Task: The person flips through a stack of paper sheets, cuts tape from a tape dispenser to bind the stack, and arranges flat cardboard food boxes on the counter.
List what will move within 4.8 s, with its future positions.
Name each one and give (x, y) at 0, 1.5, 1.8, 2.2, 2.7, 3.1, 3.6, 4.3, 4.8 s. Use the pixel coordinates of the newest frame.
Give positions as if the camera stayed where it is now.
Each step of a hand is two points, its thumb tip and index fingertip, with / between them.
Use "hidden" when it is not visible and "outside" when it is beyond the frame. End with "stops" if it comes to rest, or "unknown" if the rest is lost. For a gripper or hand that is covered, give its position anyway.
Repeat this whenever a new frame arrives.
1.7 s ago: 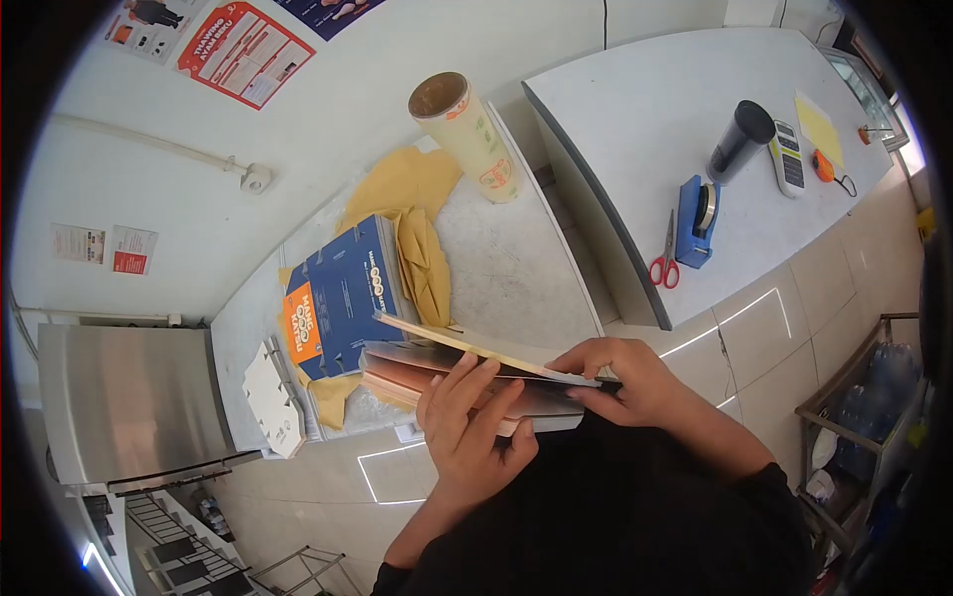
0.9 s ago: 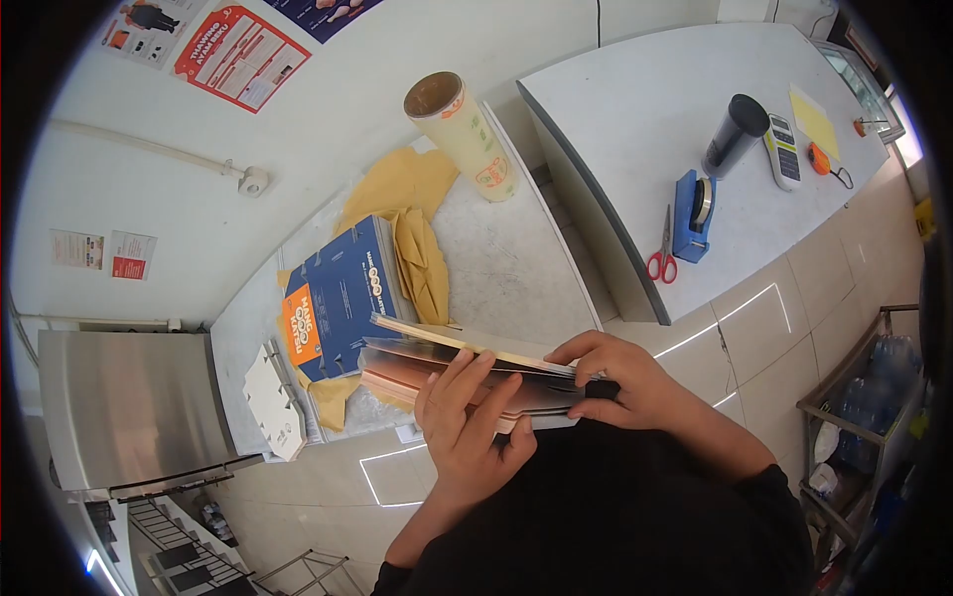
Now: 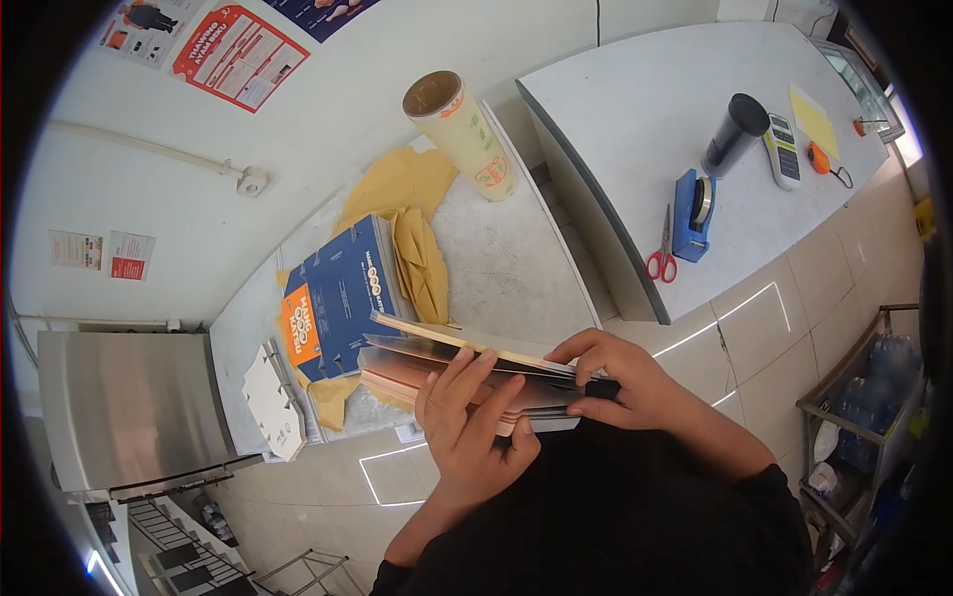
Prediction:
right hand: (569, 411)/(583, 383) (568, 421)/(582, 386) (569, 410)/(582, 385) (580, 389)/(580, 384) (567, 429)/(565, 399) (567, 419)/(566, 399) (568, 398)/(565, 386) (564, 396)/(573, 383) (565, 399)/(577, 391)

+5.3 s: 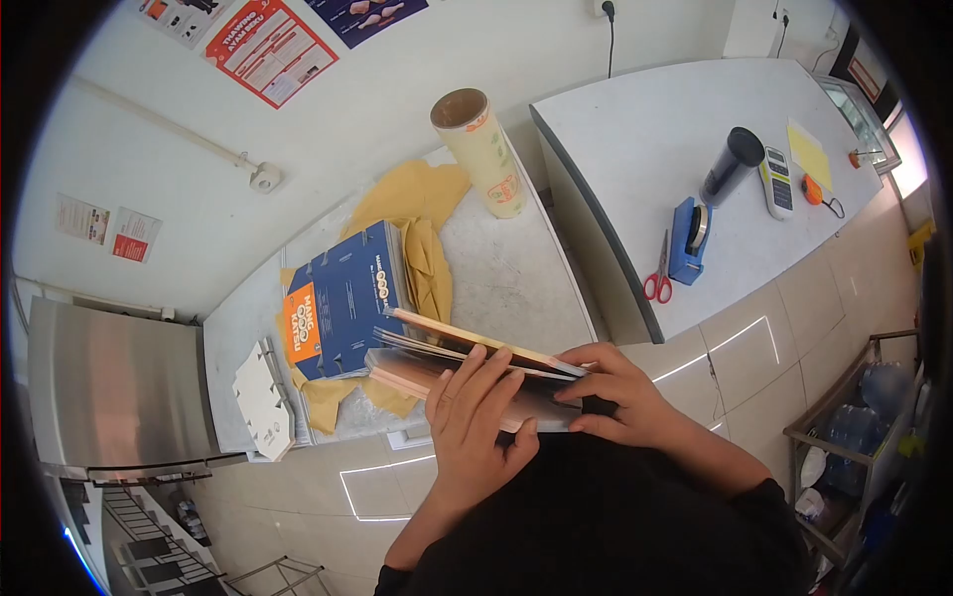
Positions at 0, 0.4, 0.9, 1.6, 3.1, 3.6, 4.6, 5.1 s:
right hand: (570, 429)/(563, 401) (570, 425)/(563, 401) (574, 410)/(565, 395) (585, 385)/(582, 385) (580, 391)/(583, 383) (575, 413)/(568, 395) (569, 418)/(564, 409) (569, 417)/(565, 407)

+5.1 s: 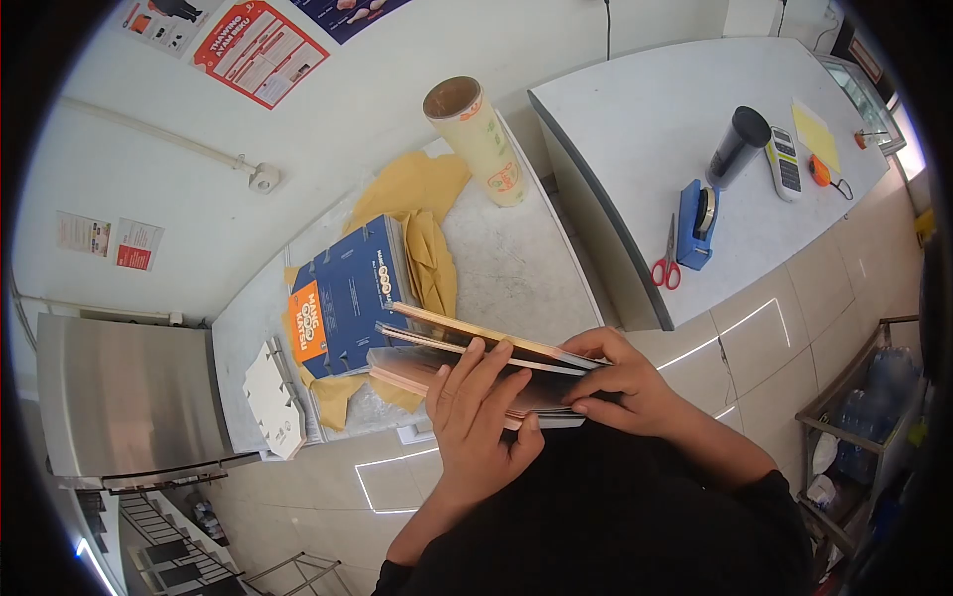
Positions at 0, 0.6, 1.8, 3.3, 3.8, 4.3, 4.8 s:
right hand: (575, 413)/(570, 403) (587, 379)/(587, 376) (574, 400)/(566, 381) (571, 428)/(559, 404) (572, 417)/(560, 400) (576, 393)/(576, 383) (569, 399)/(579, 382)

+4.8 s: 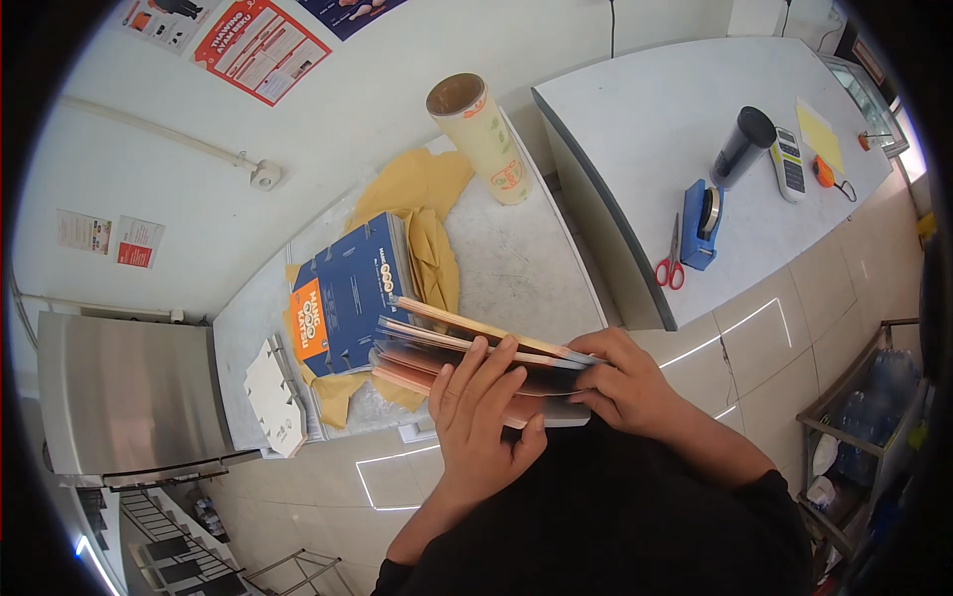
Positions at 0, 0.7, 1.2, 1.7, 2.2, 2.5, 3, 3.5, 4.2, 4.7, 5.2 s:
stack of flat printed cardboard food boxes: (484, 367) (478, 376) (474, 379) (473, 385) (474, 380) (475, 379) (477, 373) stops
left hand: (534, 410)/(518, 374) (531, 416)/(520, 392) (530, 418)/(520, 397) (530, 422)/(518, 398) (531, 418)/(519, 395) (530, 415)/(521, 392) (532, 415)/(515, 390) (534, 411)/(520, 388) (535, 411)/(519, 387) (531, 412)/(516, 383) (532, 410)/(514, 379)
right hand: (573, 401)/(584, 384) (569, 414)/(579, 396) (568, 429)/(558, 418) (565, 434)/(558, 419) (566, 429)/(559, 414) (568, 414)/(563, 409) (574, 397)/(562, 405) (567, 425)/(562, 409) (568, 416)/(562, 409) (572, 398)/(559, 400) (565, 425)/(556, 410)

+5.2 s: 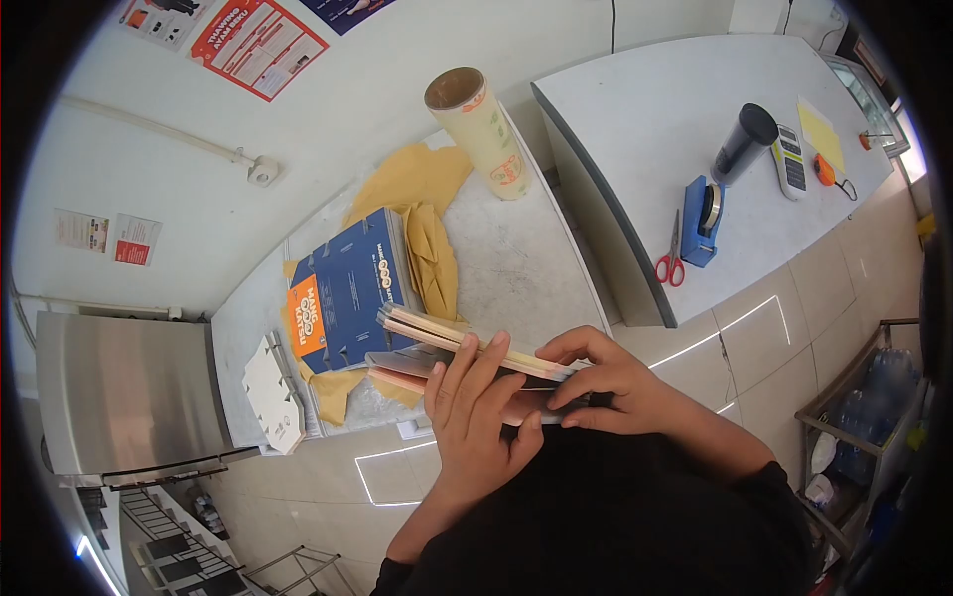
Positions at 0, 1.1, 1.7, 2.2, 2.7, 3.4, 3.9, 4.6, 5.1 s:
right hand: (565, 423)/(556, 409) (575, 390)/(550, 393) (566, 419)/(551, 402) (567, 406)/(550, 400) (571, 404)/(549, 406) (562, 426)/(550, 415) stops

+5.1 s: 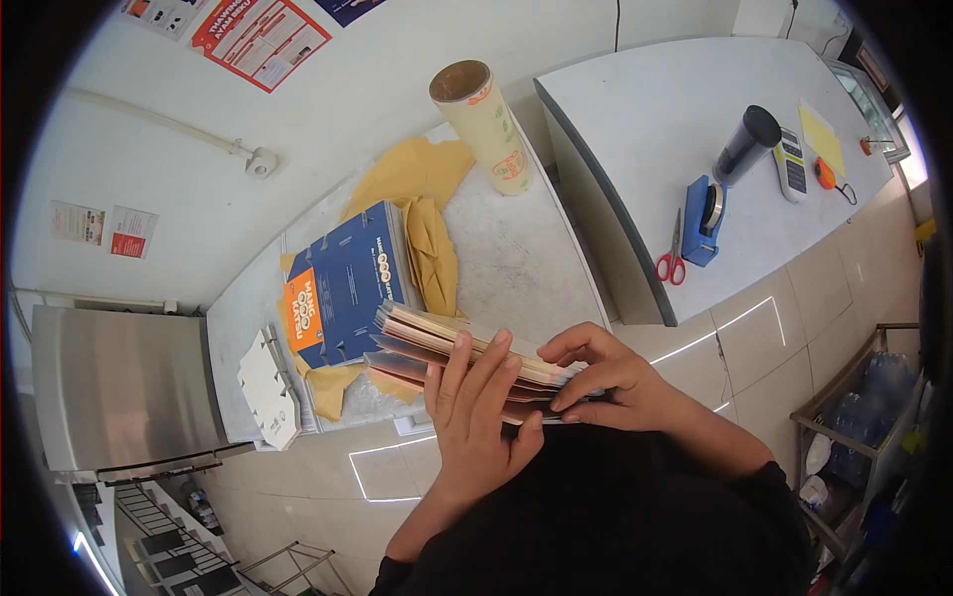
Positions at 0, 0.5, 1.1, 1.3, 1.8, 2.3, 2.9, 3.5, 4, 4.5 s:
right hand: (568, 422)/(556, 411) (568, 410)/(557, 407) (573, 394)/(563, 394) (572, 408)/(565, 395) (568, 416)/(564, 396) (568, 402)/(563, 395) (568, 422)/(561, 396) (568, 414)/(561, 395) (568, 410)/(560, 396) (570, 395)/(556, 390)

